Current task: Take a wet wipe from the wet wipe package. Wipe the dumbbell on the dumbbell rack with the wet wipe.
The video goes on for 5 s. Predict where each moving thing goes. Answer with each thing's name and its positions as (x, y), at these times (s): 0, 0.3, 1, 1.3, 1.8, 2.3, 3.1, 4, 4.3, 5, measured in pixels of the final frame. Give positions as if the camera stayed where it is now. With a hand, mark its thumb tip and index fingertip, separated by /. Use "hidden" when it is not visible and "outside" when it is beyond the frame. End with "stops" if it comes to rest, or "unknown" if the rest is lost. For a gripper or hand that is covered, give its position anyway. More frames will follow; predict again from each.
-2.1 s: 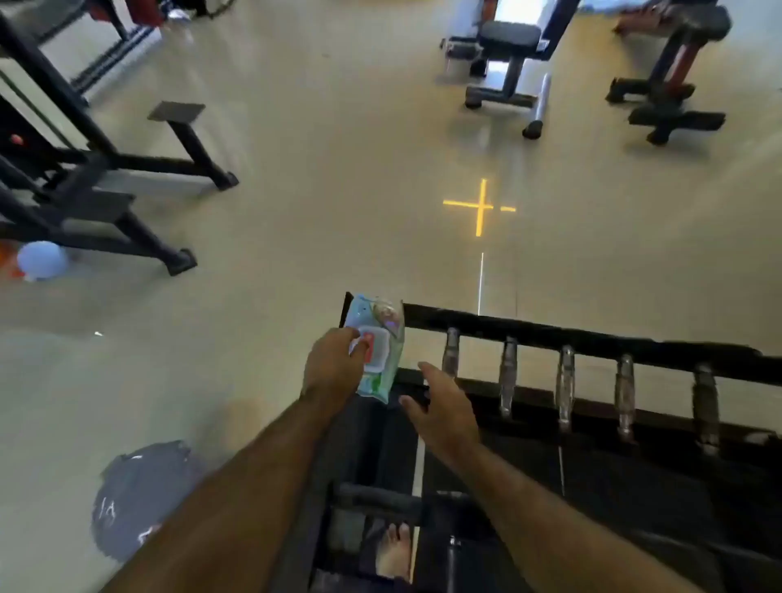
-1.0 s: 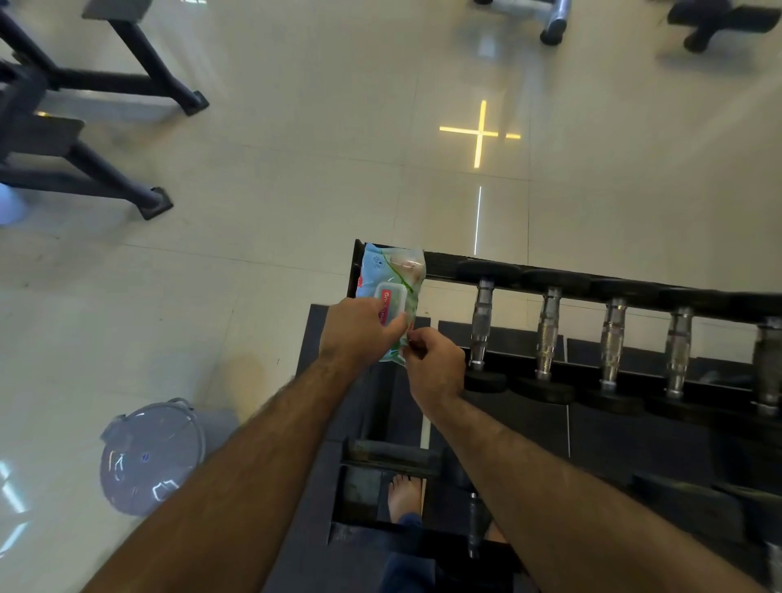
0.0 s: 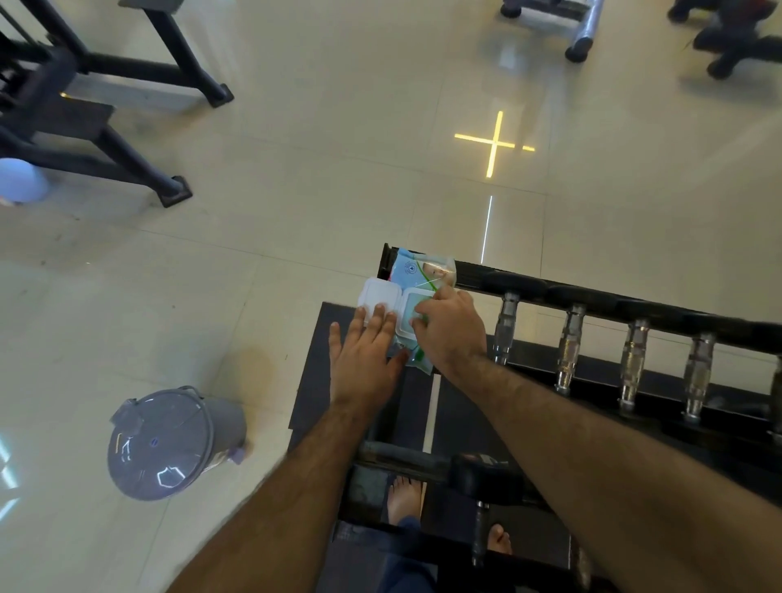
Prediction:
white wet wipe: hidden hidden (420, 301) (439, 282) (469, 214) (479, 260) (530, 299) (578, 264) (578, 347) (606, 295)
left hand: (407, 347)/(389, 308) (407, 345)/(388, 308) (408, 349)/(396, 312) (408, 367)/(399, 313) (458, 240)/(448, 235) (483, 180)/(494, 189) (463, 275)/(450, 252) (562, 173)/(543, 186) (633, 288)/(592, 264) (603, 282)/(577, 272)
right hand: (413, 314)/(422, 307) (412, 308)/(429, 304) (428, 285)/(421, 295) (468, 255)/(454, 264) (505, 133)/(487, 151) (513, 232)/(491, 226) (612, 232)/(602, 237) (679, 243)/(603, 225) (616, 341)/(629, 241) (653, 345)/(587, 299)

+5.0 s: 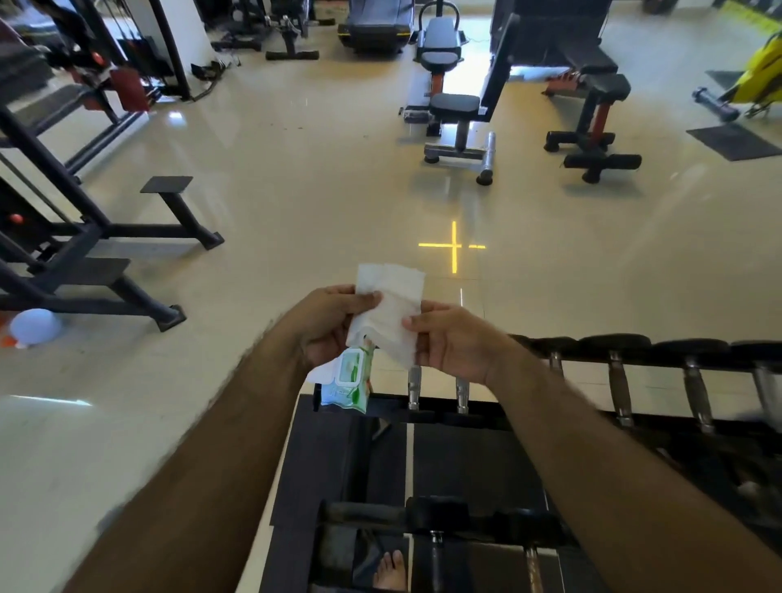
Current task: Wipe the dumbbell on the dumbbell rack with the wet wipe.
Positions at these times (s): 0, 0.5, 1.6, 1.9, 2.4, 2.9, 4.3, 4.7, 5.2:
white wet wipe: (389, 311) (381, 358) (376, 405) (406, 356) (414, 391) (422, 373) (425, 389) (401, 355) (437, 359)
left hand: (380, 303)/(386, 305) (385, 329)/(371, 302) (369, 403)/(371, 397) (392, 361)/(394, 348) (401, 406)/(420, 392) (407, 392)/(429, 377) (412, 416)/(421, 411) (396, 357)/(401, 355) (424, 366)/(429, 358)
right hand: (398, 325)/(386, 316) (378, 351)/(387, 318) (421, 423)/(416, 402) (434, 434)/(433, 410) (439, 422)/(432, 405) (438, 425)/(432, 407) (437, 418)/(464, 370) stops

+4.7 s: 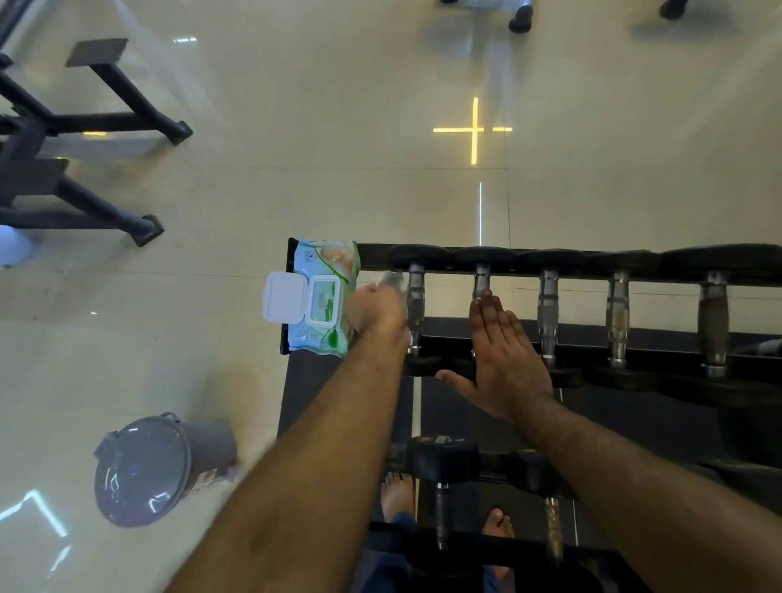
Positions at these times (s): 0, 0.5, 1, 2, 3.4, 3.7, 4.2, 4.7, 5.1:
white wet wipe: (392, 284) (444, 286) (421, 280) (337, 307) (390, 293) (398, 270) (439, 271) (432, 345) (421, 355)
left hand: (386, 286)/(392, 284) (426, 296)/(434, 285) (406, 311)/(414, 284) (327, 306)/(331, 295) (378, 287)/(380, 277) (399, 269)/(403, 263) (419, 291)/(428, 271) (427, 335)/(432, 333) (408, 353)/(419, 350)
right hand: (440, 370)/(481, 301) (441, 368)/(479, 301) (440, 369)/(481, 301) (378, 394)/(378, 339) (422, 367)/(470, 286) (421, 369)/(476, 285) stops

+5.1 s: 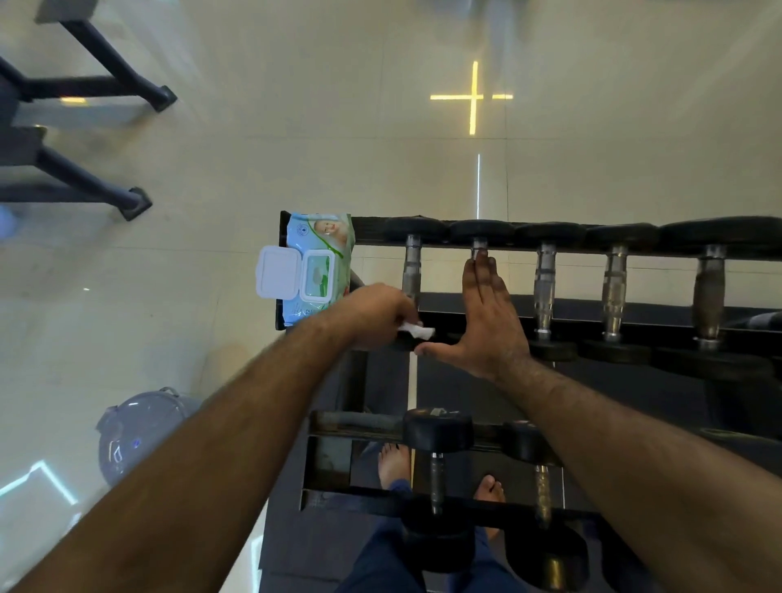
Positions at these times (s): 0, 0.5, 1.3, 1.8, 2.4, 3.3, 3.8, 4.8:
white wet wipe: (417, 330) (406, 295) (422, 269) (350, 323) (319, 336) (355, 314) (383, 238) (401, 256)
left hand: (403, 328)/(414, 325) (402, 306)/(404, 311) (407, 314)/(423, 284) (331, 320)/(338, 306) (304, 324)/(305, 321) (349, 306)/(346, 294) (395, 251)/(406, 248) (380, 260)/(387, 240)
right hand: (415, 345)/(473, 258) (416, 343)/(471, 258) (414, 344)/(472, 259) (385, 359)/(406, 271) (374, 343)/(376, 337) (416, 338)/(463, 271) (408, 354)/(473, 262) (408, 351)/(473, 262)

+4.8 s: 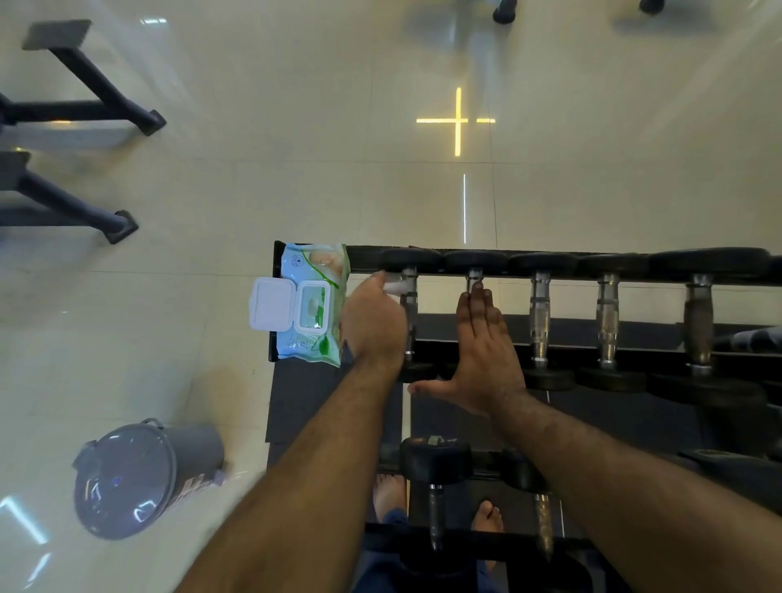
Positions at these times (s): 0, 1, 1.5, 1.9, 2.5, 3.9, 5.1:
white wet wipe: (397, 287) (433, 327) (382, 326) (402, 319) (424, 340) (471, 274) (562, 291)
left hand: (377, 291)/(383, 271) (424, 318)/(437, 310) (364, 329)/(374, 321) (389, 326)/(397, 313) (401, 344)/(413, 331) (476, 285)/(469, 280) (526, 293)/(553, 248)
right hand: (406, 383)/(469, 292) (407, 385)/(467, 293) (409, 380)/(467, 292) (409, 384)/(466, 294) (416, 388)/(468, 298) (531, 397)/(545, 297) (570, 293)/(552, 245)

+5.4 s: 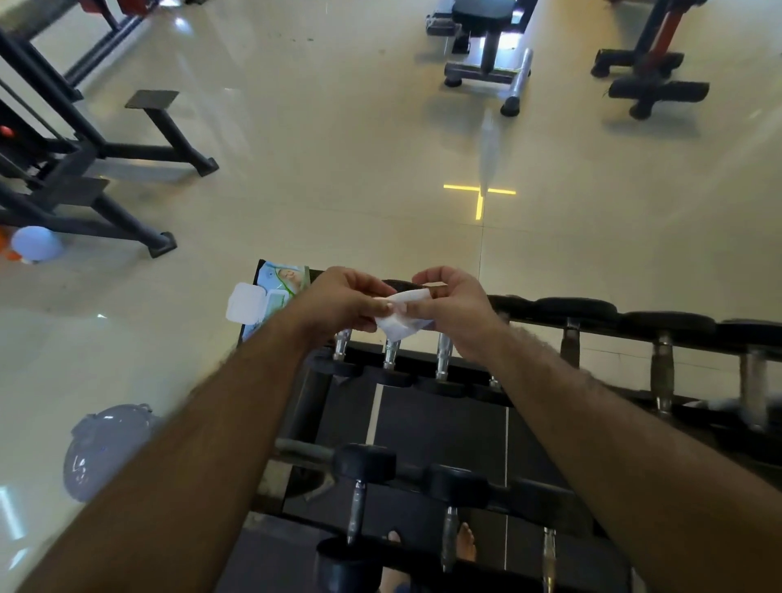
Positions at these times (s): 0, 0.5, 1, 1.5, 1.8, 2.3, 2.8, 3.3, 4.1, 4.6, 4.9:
white wet wipe: (403, 314) (373, 301) (401, 322) (409, 347) (411, 335) (413, 351) (376, 354) (389, 301) (408, 358) (388, 368) (389, 344)
left hand: (388, 313)/(392, 303) (366, 311)/(366, 300) (388, 341)/(403, 321) (396, 357)/(411, 346) (393, 337)/(411, 328) (402, 355)/(415, 347) (370, 353)/(373, 350) (386, 315)/(389, 301) (404, 356)/(404, 354) (372, 364)/(387, 361) (376, 365)/(389, 355)
right hand: (401, 313)/(416, 285) (403, 386)/(438, 321) (404, 388)/(439, 323) (402, 390)/(437, 323) (431, 396)/(443, 335) (431, 392)/(441, 334) (431, 393)/(442, 334) (430, 394)/(440, 335) (430, 394)/(440, 334) (427, 395)/(440, 337) (414, 400)/(438, 335)

